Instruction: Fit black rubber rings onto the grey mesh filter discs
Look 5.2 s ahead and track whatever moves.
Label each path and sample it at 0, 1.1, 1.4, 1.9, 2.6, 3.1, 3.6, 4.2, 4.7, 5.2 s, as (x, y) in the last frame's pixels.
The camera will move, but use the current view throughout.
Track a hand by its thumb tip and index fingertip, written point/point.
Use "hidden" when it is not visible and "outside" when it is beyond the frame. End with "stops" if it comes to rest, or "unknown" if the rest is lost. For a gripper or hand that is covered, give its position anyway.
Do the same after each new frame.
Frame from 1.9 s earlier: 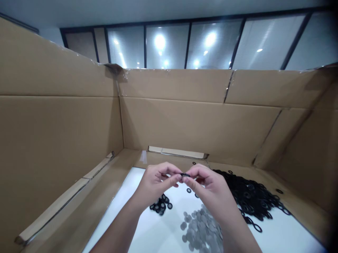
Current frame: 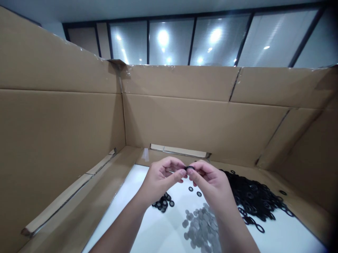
black rubber ring with mesh disc: (189, 168) (189, 172) (187, 169) (190, 175) (190, 171) (188, 173) (192, 178) (192, 173) (188, 170) (186, 170)
left hand: (185, 171)/(184, 169) (185, 174)/(184, 172) (183, 170)/(182, 171) (183, 177)/(183, 176) (185, 173)/(186, 172) (181, 175)/(181, 175) (184, 180)/(184, 180) (187, 176)/(186, 175) (184, 172)/(182, 172) (184, 170)/(184, 171)
right hand: (187, 169)/(187, 173) (186, 173)/(186, 176) (186, 169)/(187, 174) (192, 176)/(191, 181) (190, 172)/(188, 176) (189, 175)/(188, 180) (194, 182)/(192, 186) (192, 174)/(190, 177) (189, 173)/(187, 173) (188, 175)/(185, 167)

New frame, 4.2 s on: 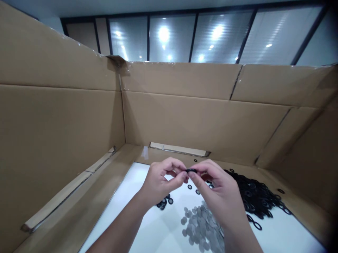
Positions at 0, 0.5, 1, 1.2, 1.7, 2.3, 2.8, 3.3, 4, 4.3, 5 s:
black rubber ring with mesh disc: (191, 171) (187, 168) (185, 168) (183, 169) (186, 166) (191, 169) (189, 168) (184, 170) (181, 170) stops
left hand: (186, 174)/(185, 173) (183, 170)/(181, 169) (183, 167)/(183, 169) (184, 168)/(182, 170) (184, 168)/(185, 166) (186, 170)/(186, 170) (187, 172)/(186, 170) (184, 169)/(182, 173) stops
right hand: (191, 172)/(189, 175) (189, 170)/(186, 170) (187, 173)/(184, 164) (185, 174)/(182, 167) (189, 168)/(188, 170) (192, 171)/(193, 175) (190, 170)/(189, 169) (185, 176)/(182, 169) (184, 173)/(181, 168) (183, 173)/(183, 167) (181, 172)/(182, 168)

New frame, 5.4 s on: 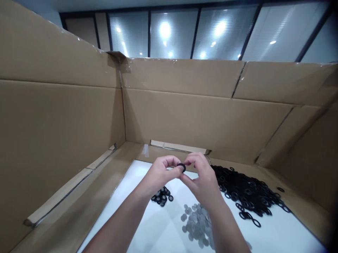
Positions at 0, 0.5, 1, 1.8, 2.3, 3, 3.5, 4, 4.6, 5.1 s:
black rubber ring with mesh disc: (181, 168) (181, 168) (182, 168) (181, 167) (181, 166) (180, 166) (180, 166) (162, 180) (162, 188) hidden
black rubber ring: hidden hidden hidden hidden hidden hidden hidden (222, 189) (204, 189) (182, 177)
left hand: (184, 167)/(181, 171) (184, 167)/(181, 170) (185, 167)/(181, 171) (184, 166)/(181, 170) (184, 166)/(180, 170) (184, 166)/(179, 170) (183, 164)/(179, 168) (164, 183)/(163, 181) (165, 182)/(165, 178) (183, 179)/(185, 178)
right hand: (182, 169)/(185, 166) (181, 171)/(182, 163) (180, 169)/(182, 164) (181, 168)/(184, 164) (180, 169)/(184, 163) (179, 168)/(183, 164) (177, 167)/(186, 161) (221, 184)/(220, 184) (206, 191)/(204, 193) (186, 199)/(184, 196)

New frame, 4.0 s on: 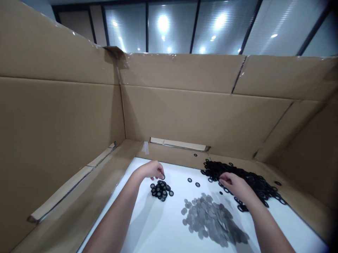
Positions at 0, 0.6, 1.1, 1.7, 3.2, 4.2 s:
black rubber ring with mesh disc: (163, 176) (162, 184) hidden hidden hidden hidden
black rubber ring: (221, 184) (204, 185) (182, 173) (181, 172) (185, 157) (190, 161)
left hand: (164, 179)/(163, 177) (166, 178)/(165, 174) (183, 175)/(185, 174) (181, 174)/(185, 175) (189, 160)/(186, 158) (189, 163)/(191, 162)
right hand: (220, 179)/(220, 179) (205, 187)/(203, 188) (186, 194)/(184, 192) (188, 224)/(187, 224) (193, 160)/(192, 163) (193, 163)/(193, 165)

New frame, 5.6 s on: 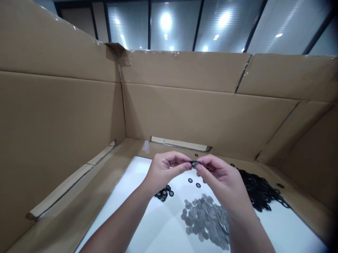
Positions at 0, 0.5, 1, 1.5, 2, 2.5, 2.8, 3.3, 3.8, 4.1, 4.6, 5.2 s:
black rubber ring: (194, 163) (196, 165) (197, 167) (196, 171) (197, 163) (197, 166) (195, 171) (193, 163) (195, 171) (194, 164) (195, 172) (196, 165)
grey mesh filter disc: (194, 164) (197, 166) (197, 168) (196, 171) (197, 165) (197, 167) (195, 171) (193, 165) (195, 171) (194, 165) (195, 172) (196, 165)
left hand: (192, 166)/(190, 163) (192, 167)/(191, 166) (195, 169)/(193, 168) (194, 172)/(193, 172) (195, 168)/(191, 166) (193, 168)/(192, 169) (191, 173)/(193, 171) (189, 167)/(187, 165) (190, 173)/(190, 172) (190, 168)/(187, 166) (189, 176)/(188, 173) (192, 169)/(190, 167)
right hand: (196, 165)/(196, 166) (198, 167)/(197, 171) (199, 169)/(198, 173) (198, 173)/(199, 178) (197, 165)/(196, 167) (195, 168)/(197, 173) (196, 173)/(198, 180) (193, 165)/(193, 168) (197, 173)/(196, 178) (194, 165)/(192, 168) (198, 175)/(196, 179) (196, 166)/(196, 170)

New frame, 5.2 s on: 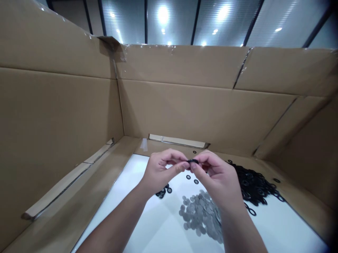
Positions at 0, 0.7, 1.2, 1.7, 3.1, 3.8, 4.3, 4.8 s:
black rubber ring: (193, 162) (195, 168) (192, 165) (195, 169) (186, 162) (184, 161) stops
grey mesh filter disc: (193, 162) (195, 169) (192, 166) (195, 171) (186, 162) (183, 162) stops
left hand: (189, 166)/(186, 164) (191, 172)/(190, 169) (187, 172)/(184, 167) (189, 175)/(187, 171) (185, 159)/(182, 161) (186, 161)/(184, 165) (187, 161)/(185, 163) (186, 160)/(182, 164)
right hand: (193, 163)/(193, 167) (196, 170)/(198, 178) (191, 167)/(193, 170) (195, 170)/(199, 177) (189, 168)/(185, 158) (186, 166)/(184, 161) (185, 165)/(182, 158) (183, 164)/(184, 158)

